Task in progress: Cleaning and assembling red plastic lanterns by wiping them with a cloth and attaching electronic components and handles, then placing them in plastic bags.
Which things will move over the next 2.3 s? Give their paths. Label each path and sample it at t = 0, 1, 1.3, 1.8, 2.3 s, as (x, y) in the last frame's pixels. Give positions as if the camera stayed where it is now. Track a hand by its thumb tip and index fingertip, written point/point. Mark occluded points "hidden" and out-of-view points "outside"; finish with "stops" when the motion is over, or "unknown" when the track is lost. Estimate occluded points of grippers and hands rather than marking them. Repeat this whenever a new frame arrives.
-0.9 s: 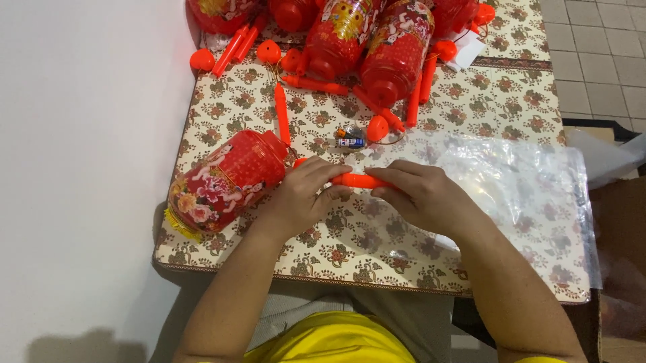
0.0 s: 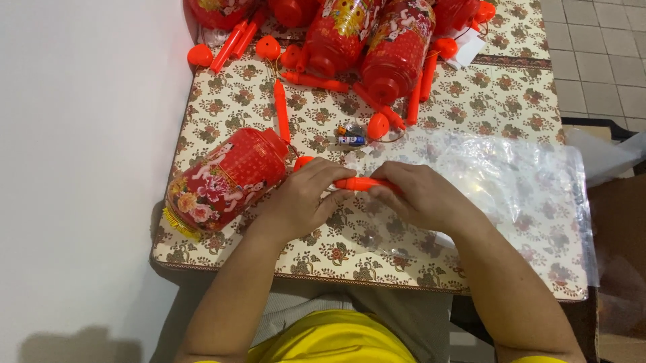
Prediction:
red plastic lantern handle: (367, 185) (374, 189) (374, 187) (375, 191) (383, 194)
left hand: (350, 191)/(353, 177) (350, 196)/(350, 186) (349, 192)/(349, 183) (350, 191)/(351, 184) (302, 196)/(272, 117)
right hand: (370, 193)/(372, 185) (367, 211)/(371, 183) (370, 200)/(374, 184) (368, 200)/(375, 194) (387, 201)/(385, 196)

